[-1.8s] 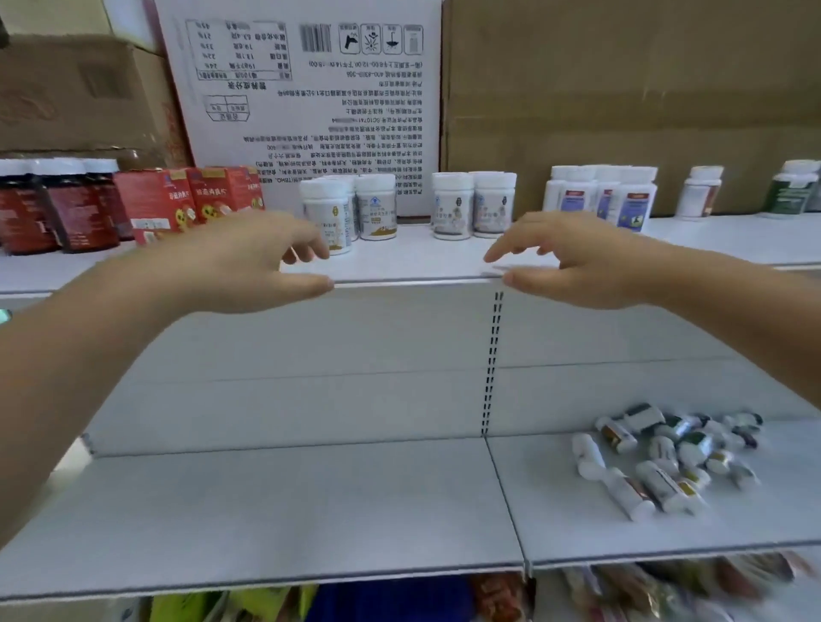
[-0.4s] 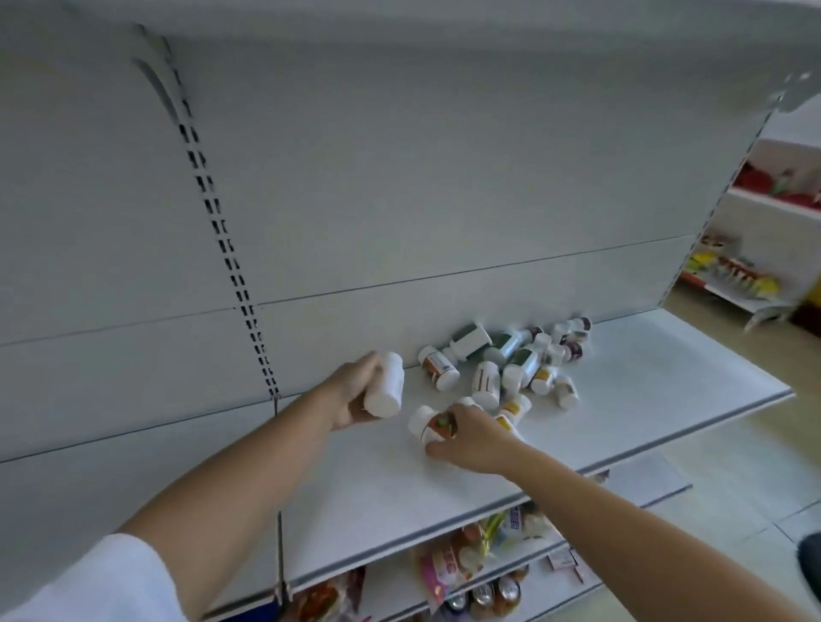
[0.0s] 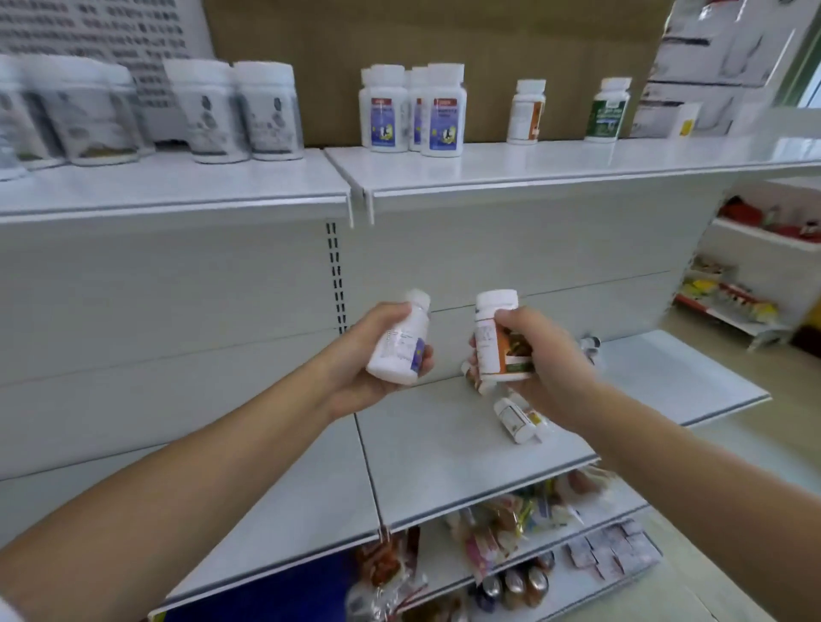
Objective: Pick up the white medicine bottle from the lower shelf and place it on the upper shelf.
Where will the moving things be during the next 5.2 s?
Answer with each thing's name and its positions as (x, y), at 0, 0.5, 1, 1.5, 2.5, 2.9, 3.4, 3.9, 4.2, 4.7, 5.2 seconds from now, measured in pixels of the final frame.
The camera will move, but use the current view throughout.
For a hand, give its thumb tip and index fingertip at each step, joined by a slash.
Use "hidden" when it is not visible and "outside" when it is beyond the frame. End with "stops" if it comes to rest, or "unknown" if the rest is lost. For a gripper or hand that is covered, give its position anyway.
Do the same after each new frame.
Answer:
white bottle with blue label: (400, 341) (285, 199) (427, 64) (397, 115) (370, 108) stops
white bottle with orange label: (502, 337) (478, 168) (562, 51) (526, 96) (574, 94) (549, 121) (533, 111) stops
left hand: (414, 312)/(430, 319) (317, 141)/(366, 147) (457, 32)/(440, 45) (416, 101)/(389, 79) (578, 146)/(550, 140) (579, 152)/(552, 153) (578, 150)/(547, 153) (637, 142)/(612, 139) (732, 257)/(703, 247) (549, 403)/(530, 396) (508, 407)/(502, 421)
right hand: (489, 316)/(479, 325) (466, 134)/(442, 134) (563, 33)/(532, 29) (532, 86)/(507, 76) (573, 76)/(573, 68) (555, 114)/(556, 97) (558, 138)/(563, 123) (719, 147)/(697, 143) (820, 238)/(795, 231) (607, 402)/(588, 390) (502, 387)/(509, 378)

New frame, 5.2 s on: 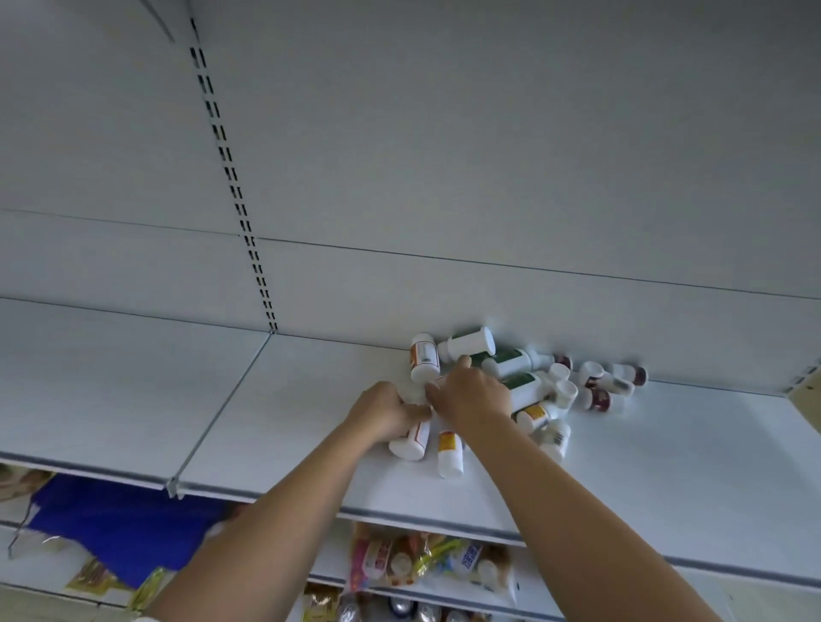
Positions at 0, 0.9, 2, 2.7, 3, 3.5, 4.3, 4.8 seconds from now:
white bottle with orange label: (412, 436) (391, 367) outside outside outside outside outside outside
white bottle with orange label: (445, 389) (534, 401) outside outside outside outside outside outside
left hand: (425, 409)/(401, 424) (400, 339)/(401, 354) unknown
right hand: (435, 381)/(458, 374) (525, 353)/(530, 352) unknown

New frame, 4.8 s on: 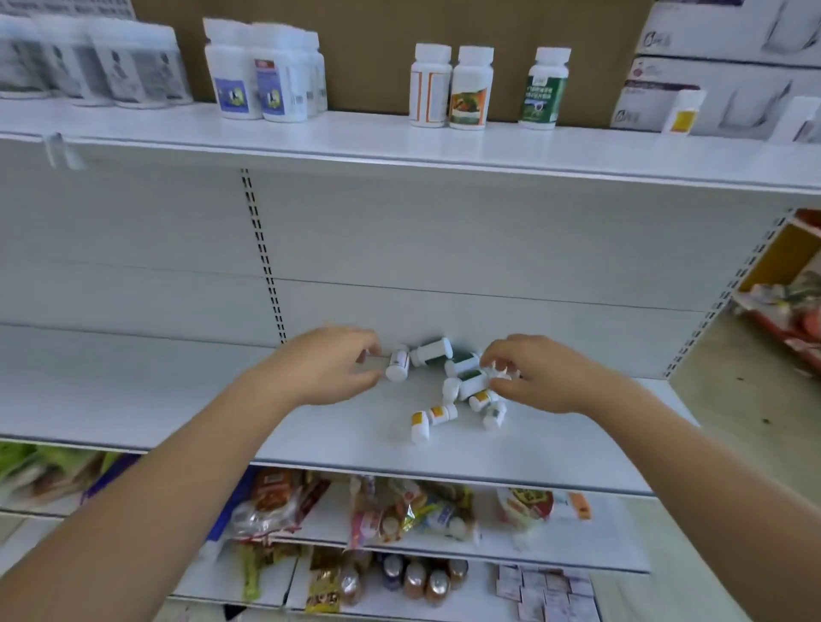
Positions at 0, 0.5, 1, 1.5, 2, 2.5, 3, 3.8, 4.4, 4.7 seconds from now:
white bottle with orange label: (399, 363) (398, 358) (397, 338) (543, 203) (558, 69) (539, 109) (499, 101) (466, 104) stops
white bottle with green label: (432, 351) (425, 356) (443, 336) (680, 223) (683, 30) (590, 99) (579, 97) stops
left hand: (381, 370)/(378, 351) (407, 362)/(393, 365) (408, 338)/(408, 329) (567, 199)/(589, 179) (582, 66)/(582, 58) (554, 116)/(559, 72) (515, 90)/(512, 68) (510, 79)/(447, 65) (497, 86)/(441, 74) (504, 84)/(440, 79)
right hand: (489, 380)/(482, 365) (438, 362)/(427, 345) (433, 340)/(445, 333) (681, 217)/(623, 201) (661, 34)/(658, 16) (577, 115)/(586, 91) (569, 117)/(577, 91) (578, 129)/(585, 140) (579, 128)/(588, 142) (579, 129)/(594, 148)

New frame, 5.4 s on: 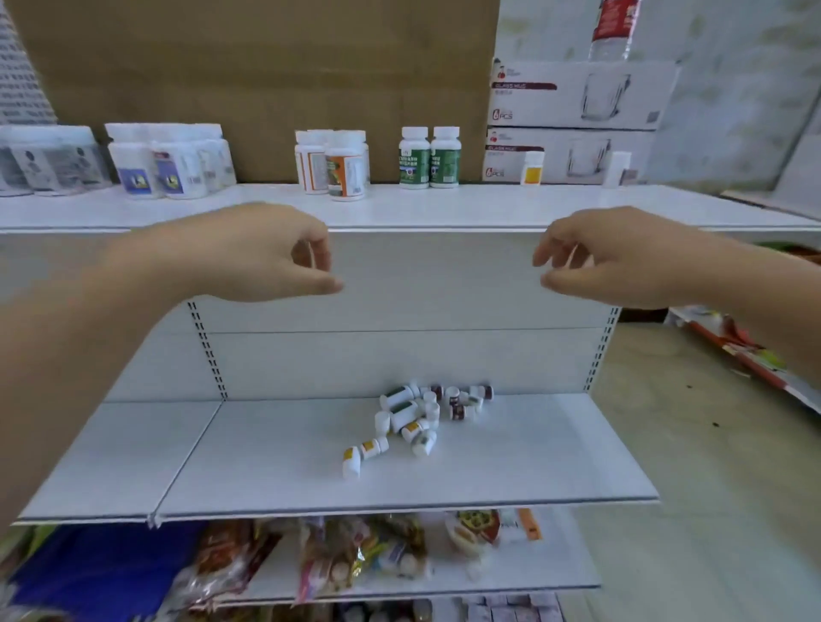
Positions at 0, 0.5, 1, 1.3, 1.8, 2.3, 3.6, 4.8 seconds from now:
small white bottle with yellow label: (351, 462) (351, 462) (348, 464) (366, 412) (515, 224) (528, 163) (532, 176) (530, 170)
small white bottle with yellow label: (425, 442) (425, 442) (426, 445) (450, 413) (667, 221) (587, 158) (552, 171) (550, 169)
left hand: (344, 283)/(321, 277) (350, 449)/(347, 439) (354, 465)/(347, 451) (367, 412)/(374, 394) (527, 213)/(522, 225) (548, 163)/(532, 158) (540, 183)/(516, 174) (375, 448)/(369, 431)
right hand: (537, 277)/(532, 268) (483, 461)/(480, 445) (419, 442)/(430, 438) (450, 406)/(433, 403) (661, 201)/(630, 192) (577, 149)/(571, 151) (552, 179)/(561, 184) (527, 440)/(521, 418)

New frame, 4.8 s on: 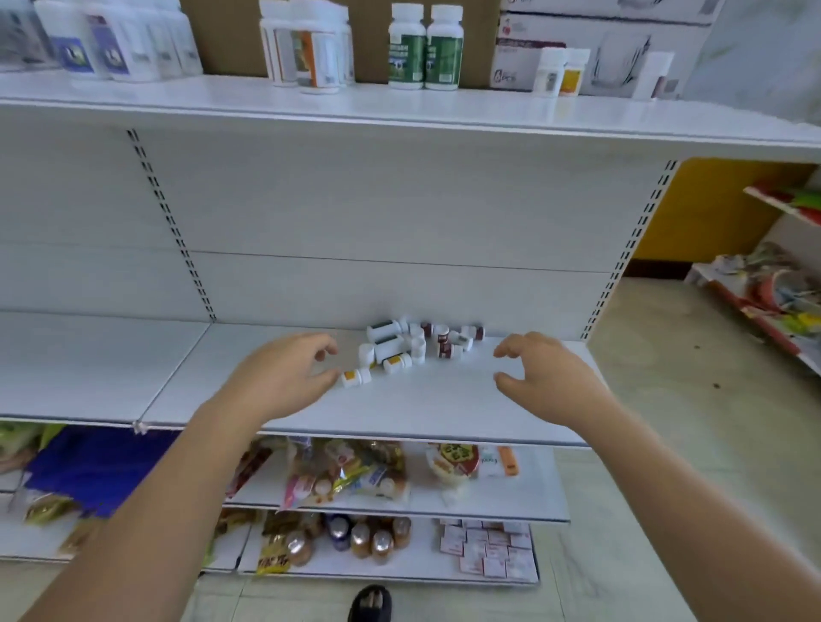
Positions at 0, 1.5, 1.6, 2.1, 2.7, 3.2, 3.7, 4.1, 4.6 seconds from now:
small white bottle with yellow label: (355, 377) (472, 193) (506, 128) (551, 51) (521, 98) (536, 89) (537, 91) (542, 76) (542, 76)
small white bottle with yellow label: (396, 364) (608, 194) (674, 140) (628, 34) (577, 86) (571, 84) (568, 85) (569, 77) (569, 77)
left hand: (338, 369)/(335, 353) (475, 168)/(484, 148) (528, 97)/(521, 86) (584, 24)/(574, 14) (541, 97)/(533, 91) (557, 81)/(552, 68) (554, 88)/(534, 66) (517, 74)/(500, 76) (403, 262)/(401, 243)
right hand: (496, 373)/(494, 352) (616, 196)/(595, 185) (700, 123)/(659, 116) (629, 35)/(629, 19) (569, 86)/(583, 55) (573, 81)/(582, 54) (570, 82)/(594, 46) (628, 94)/(618, 84) (574, 287)/(561, 258)

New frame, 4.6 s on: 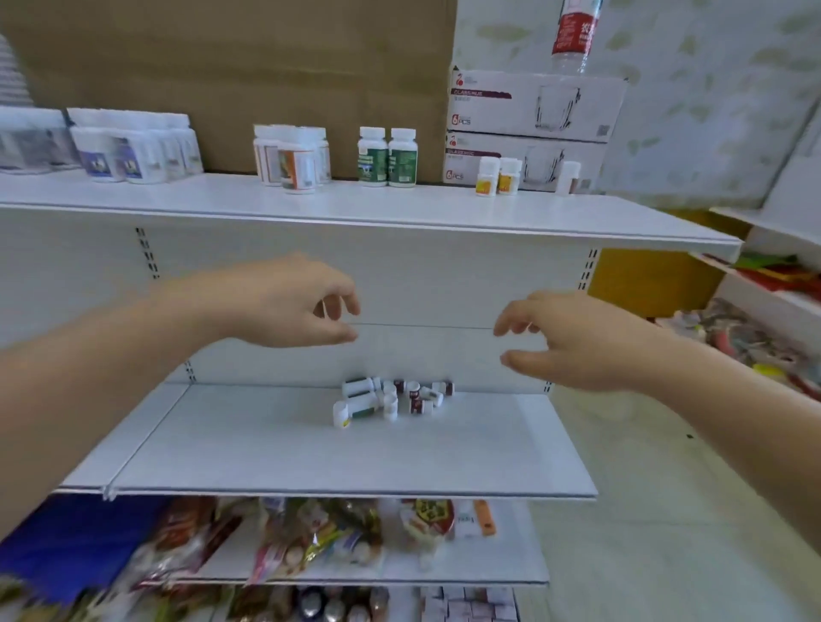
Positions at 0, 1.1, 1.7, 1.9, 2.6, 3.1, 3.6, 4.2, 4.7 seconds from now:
small white bottle with yellow label: (341, 414) (334, 422) (408, 332) (454, 277) (488, 183) (483, 186) (489, 184) stops
small white bottle with yellow label: (390, 407) (397, 408) (489, 337) (551, 264) (544, 165) (510, 181) stops
left hand: (358, 334)/(358, 317) (333, 425)/(325, 412) (393, 328)/(415, 321) (442, 263)/(450, 267) (499, 174)/(495, 164) (487, 186)/(475, 168) (487, 186)/(478, 182) (446, 197)/(442, 199) (339, 379)/(343, 366)
right hand: (495, 351)/(488, 328) (391, 417)/(391, 400) (474, 329)/(467, 325) (549, 238)/(519, 246) (534, 164)/(536, 158) (507, 187)/(522, 168) (506, 186)/(525, 169) (536, 221)/(529, 212) (480, 404)/(477, 387)

